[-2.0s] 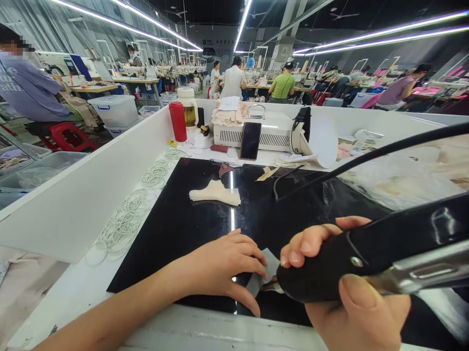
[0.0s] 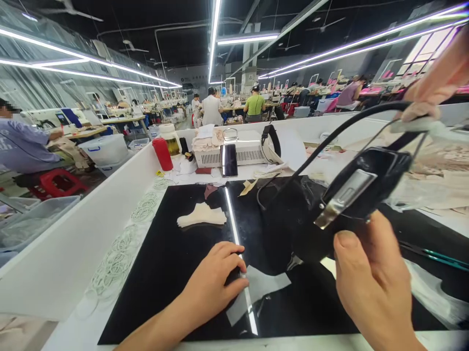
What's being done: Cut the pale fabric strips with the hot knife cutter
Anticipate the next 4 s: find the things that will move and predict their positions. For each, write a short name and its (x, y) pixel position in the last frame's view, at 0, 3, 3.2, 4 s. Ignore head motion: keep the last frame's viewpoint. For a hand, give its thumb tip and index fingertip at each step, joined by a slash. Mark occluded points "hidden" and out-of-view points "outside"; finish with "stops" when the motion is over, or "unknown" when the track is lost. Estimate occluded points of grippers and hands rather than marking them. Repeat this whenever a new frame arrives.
black hot knife cutter: (350, 203) (412, 202) stops

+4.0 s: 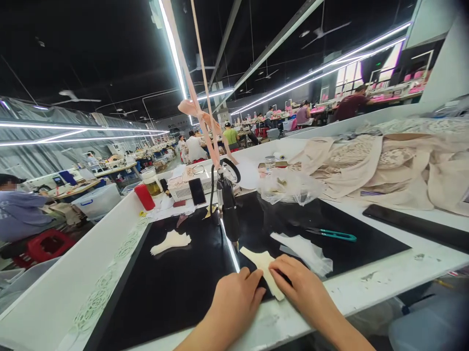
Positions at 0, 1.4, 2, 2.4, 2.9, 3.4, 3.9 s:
translucent pale fabric piece: hidden (244, 286) (220, 292) (208, 289) (202, 289) (211, 288) (219, 284)
left hand: (258, 289)/(260, 276) (235, 257)/(248, 272) (215, 278)/(216, 281) (204, 275)/(202, 280) (198, 272)/(198, 277) (203, 281)/(210, 283) (204, 287)/(212, 277)
right hand: (272, 268)/(271, 278) (243, 262)/(247, 272) (236, 282)/(237, 280) (228, 280)/(227, 282) unknown

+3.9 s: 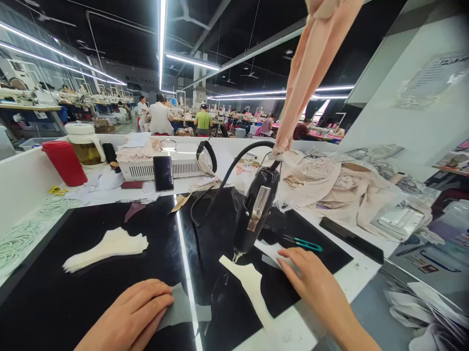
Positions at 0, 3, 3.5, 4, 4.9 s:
translucent pale fabric piece: (182, 308) hidden hidden (165, 301) (165, 301)
translucent pale fabric piece: hidden (300, 242) (294, 243) (297, 243) (319, 255)
right hand: (281, 259)/(278, 256) (302, 226)/(297, 225) (291, 228)/(286, 228) (293, 229)/(287, 231) (323, 234)/(314, 243)

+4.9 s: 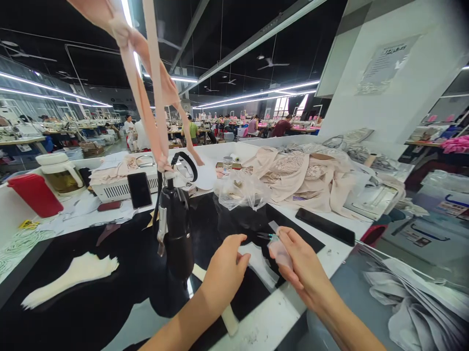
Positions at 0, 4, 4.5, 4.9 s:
translucent pale fabric piece: (279, 250) (131, 343) (146, 325) (149, 324)
left hand: (250, 257)/(251, 241) (131, 335)/(132, 347) (138, 320)/(138, 320) (137, 324)/(134, 341)

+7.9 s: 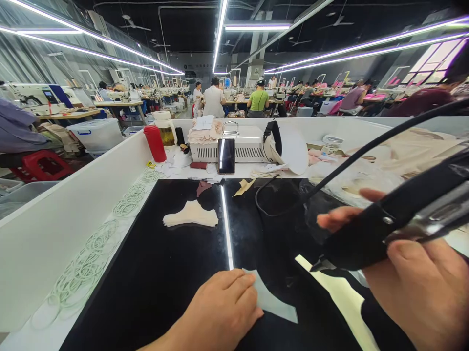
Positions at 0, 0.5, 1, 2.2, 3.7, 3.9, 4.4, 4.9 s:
black hot knife cutter: (399, 216) (330, 209) (328, 211) (301, 210) outside outside (462, 262) outside
translucent pale fabric piece: (264, 295) (266, 296) (266, 296) (264, 295) (253, 280) stops
left hand: (265, 312)/(260, 299) (265, 312)/(255, 299) (265, 309)/(256, 297) (267, 309)/(258, 293) (299, 345)/(289, 313) (299, 344)/(287, 311) (297, 341)/(288, 311) (296, 340)/(289, 313)
right hand: (376, 226)/(355, 200) (291, 232)/(292, 206) (289, 231)/(291, 208) (267, 224)/(272, 207) (376, 288)/(359, 239) (378, 289)/(359, 240) (369, 284)/(353, 242) (375, 296)/(362, 253)

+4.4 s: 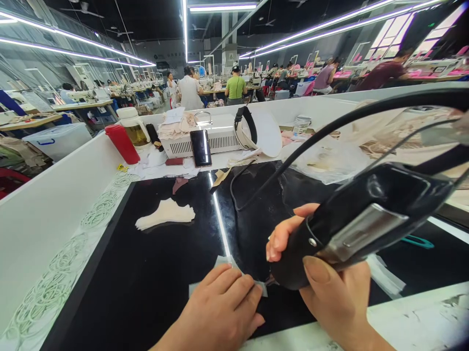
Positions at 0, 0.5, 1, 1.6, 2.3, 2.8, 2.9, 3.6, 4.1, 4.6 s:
black hot knife cutter: (355, 224) (368, 237) (310, 226) (229, 228) (223, 235) (214, 235) (214, 236) (216, 241) (242, 221) (250, 224)
translucent pale fabric piece: (229, 266) (230, 267) (227, 278) (220, 289) (210, 295) (207, 297) (207, 298) (197, 301) (221, 291) (228, 292)
left hand: (268, 315)/(262, 289) (267, 314)/(262, 290) (195, 299)/(202, 280) (198, 301)/(198, 296) (188, 318)/(197, 302) (188, 319)/(197, 303) (189, 318)/(197, 303) (184, 311)/(192, 300) (196, 312)/(205, 303) (217, 330)/(228, 271)
right hand: (305, 255)/(299, 217) (308, 265)/(304, 227) (265, 266)/(271, 220) (189, 266)/(207, 222) (185, 270)/(201, 229) (175, 266)/(193, 232) (176, 263)/(192, 232) (178, 271)/(192, 239) (203, 251)/(225, 212) (214, 250)/(230, 213)

